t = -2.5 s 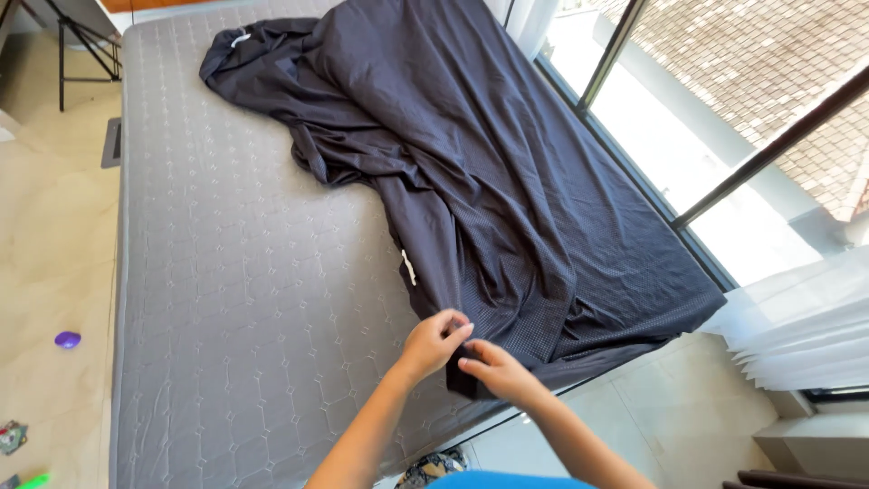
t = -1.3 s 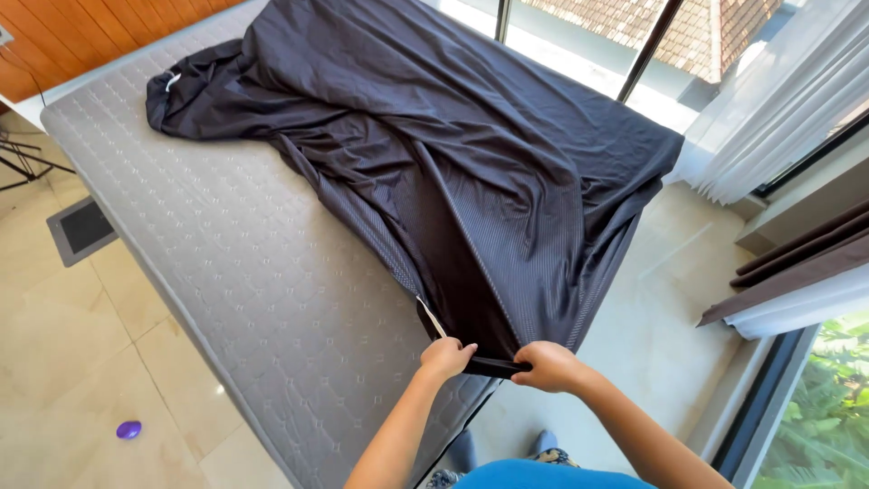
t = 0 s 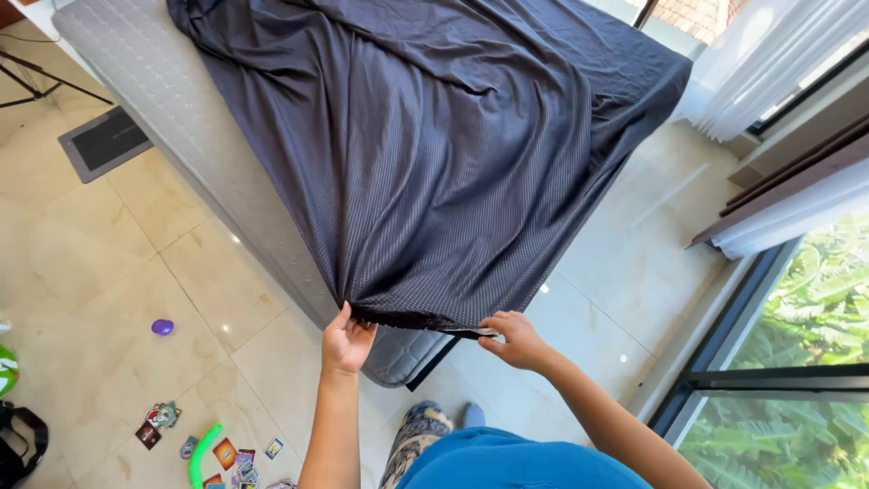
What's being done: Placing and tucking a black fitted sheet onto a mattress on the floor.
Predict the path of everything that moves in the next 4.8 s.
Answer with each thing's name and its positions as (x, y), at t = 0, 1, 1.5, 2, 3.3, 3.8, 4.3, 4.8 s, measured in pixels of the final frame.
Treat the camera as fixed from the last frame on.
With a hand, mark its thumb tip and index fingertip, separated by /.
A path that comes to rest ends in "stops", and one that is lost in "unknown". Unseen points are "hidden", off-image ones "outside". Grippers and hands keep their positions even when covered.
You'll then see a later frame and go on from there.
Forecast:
black fitted sheet: (434, 143) (329, 126) (367, 136) (375, 143) (350, 182) (370, 211) (391, 224) (366, 253)
left hand: (347, 302)/(363, 293) (306, 266)/(326, 256) (366, 345)/(387, 347) (343, 347)/(360, 345) (327, 299)/(342, 303) (322, 320)/(346, 324) (358, 358)/(370, 359) (321, 306)/(349, 305)
right hand: (482, 341)/(482, 328) (488, 303)/(490, 302) (435, 316)/(431, 318) (463, 355)/(443, 346) (467, 315)/(454, 308) (440, 375)/(429, 366) (454, 390)/(443, 378) (437, 340)/(422, 331)

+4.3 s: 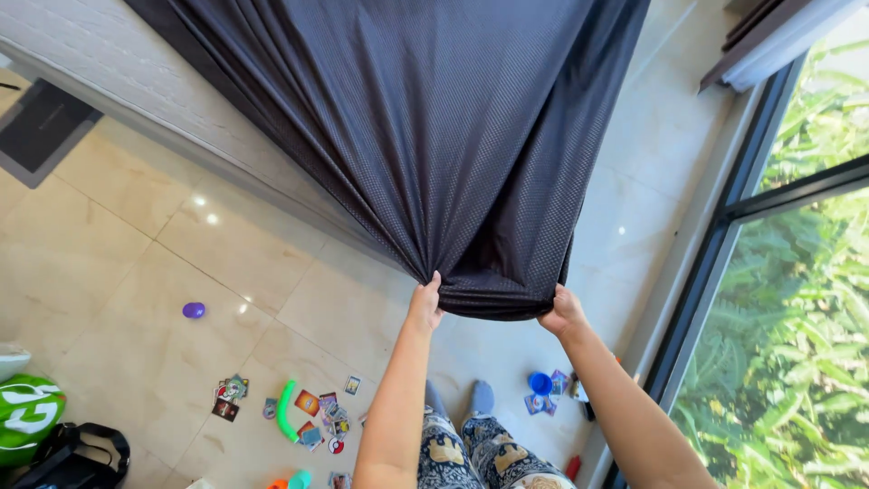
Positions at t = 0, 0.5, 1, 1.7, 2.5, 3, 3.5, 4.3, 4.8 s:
black fitted sheet: (434, 122) (430, 153) (426, 206) (422, 197) (423, 187) (420, 178) (420, 202) (427, 215) (414, 209)
left hand: (439, 273)/(447, 273) (402, 223)/(426, 217) (431, 289)/(434, 295) (426, 294)/(425, 288) (431, 293)/(431, 304) (424, 286)/(425, 293) (394, 298)/(400, 303) (381, 245)/(383, 234) (337, 252)/(340, 245)
right hand: (546, 276)/(531, 268) (533, 225)/(510, 222) (491, 305)/(492, 314) (473, 293)/(469, 290) (469, 308)/(482, 287) (451, 298)/(472, 291) (463, 303)/(454, 289) (464, 255)/(464, 253) (472, 254)/(469, 252)

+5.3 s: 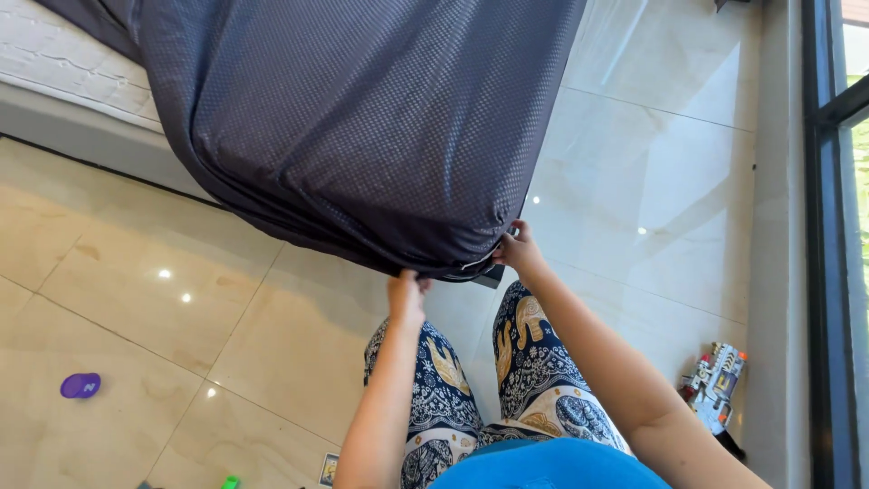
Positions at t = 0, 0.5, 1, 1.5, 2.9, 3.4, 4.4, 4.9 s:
black fitted sheet: (360, 122) (354, 119) (342, 140) (359, 98) (389, 63) (374, 35) outside outside
left hand: (416, 264)/(419, 262) (416, 279)/(423, 277) (399, 261)/(407, 266) (391, 252)/(397, 255) (259, 156)/(257, 155) (266, 180)/(257, 186) (270, 191)/(266, 203) (137, 110)/(154, 111)
right hand: (500, 230)/(507, 224) (481, 266)/(476, 267) (473, 268)/(476, 267) (491, 225)/(494, 228) (395, 103)/(394, 89) (389, 93)/(392, 81) (429, 121)/(430, 122) (192, 94)/(206, 88)

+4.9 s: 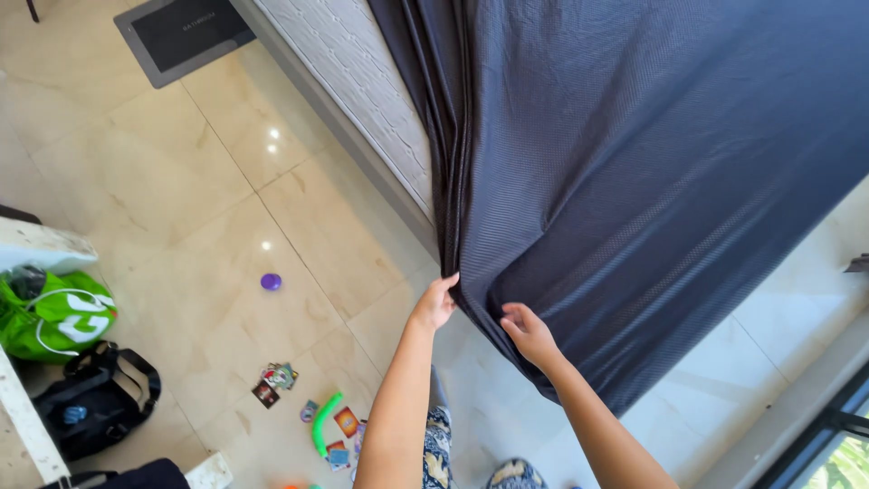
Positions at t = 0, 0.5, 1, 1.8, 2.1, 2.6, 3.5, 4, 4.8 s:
black fitted sheet: (618, 163) (579, 93) outside outside outside outside outside outside outside
left hand: (454, 275)/(458, 270) (397, 139)/(399, 135) (302, 7)/(310, 7) outside outside outside outside outside outside
right hand: (501, 323)/(503, 310) (406, 194)/(421, 170) (314, 36)/(323, 6) outside outside outside outside outside outside

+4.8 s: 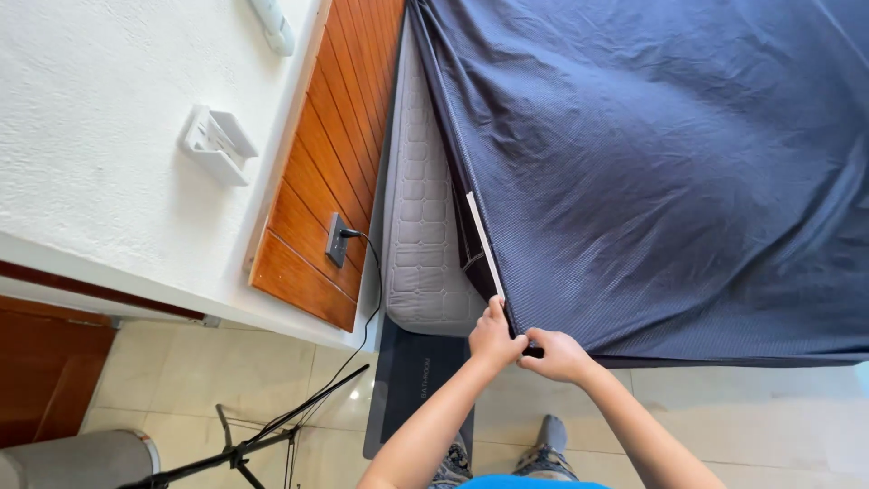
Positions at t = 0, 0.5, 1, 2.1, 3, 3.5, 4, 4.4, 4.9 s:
black fitted sheet: (652, 177) (627, 184) (627, 139) (579, 190) (503, 237) (486, 260) (472, 274) (464, 269) (472, 262)
left hand: (526, 333)/(501, 298) (467, 255)/(443, 221) (418, 259)/(425, 248) (424, 264)/(440, 267) (413, 299)/(421, 293) (410, 301)/(422, 295) (405, 296)/(418, 289) (389, 301)/(400, 300) (393, 296)/(406, 293)
right hand: (522, 360)/(527, 341) (529, 353)/(538, 336) (501, 317)/(508, 303) (461, 338)/(472, 341) (442, 338)/(447, 323) (436, 331)/(442, 320) (426, 336)/(430, 327) (420, 325)/(419, 316) (419, 323)/(419, 317)

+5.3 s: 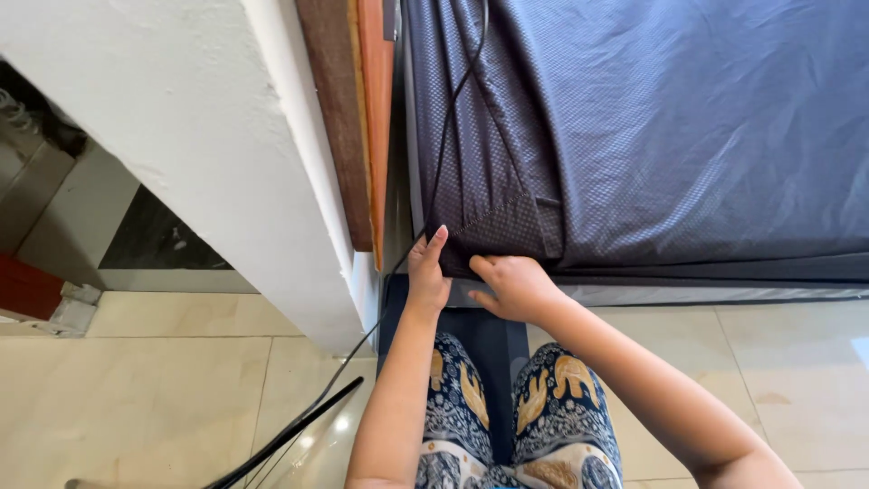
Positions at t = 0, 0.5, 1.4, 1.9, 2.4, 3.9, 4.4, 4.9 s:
black fitted sheet: (631, 143) (654, 124) (641, 78) (640, 101) (646, 117) (575, 138) (602, 120) (582, 153)
left hand: (438, 229)/(450, 218) (439, 227)/(449, 219) (437, 231)/(446, 213) (426, 228)/(440, 211) (429, 209)/(438, 198) (422, 226)/(439, 211) (423, 228)/(436, 218) (421, 230)/(443, 220)
right hand: (473, 294)/(483, 271) (493, 187)/(524, 189) (457, 168)/(468, 168) (454, 163)/(461, 161) (472, 183)/(470, 169) (492, 271)/(499, 251) (499, 300)/(501, 279) (536, 275)/(529, 272)

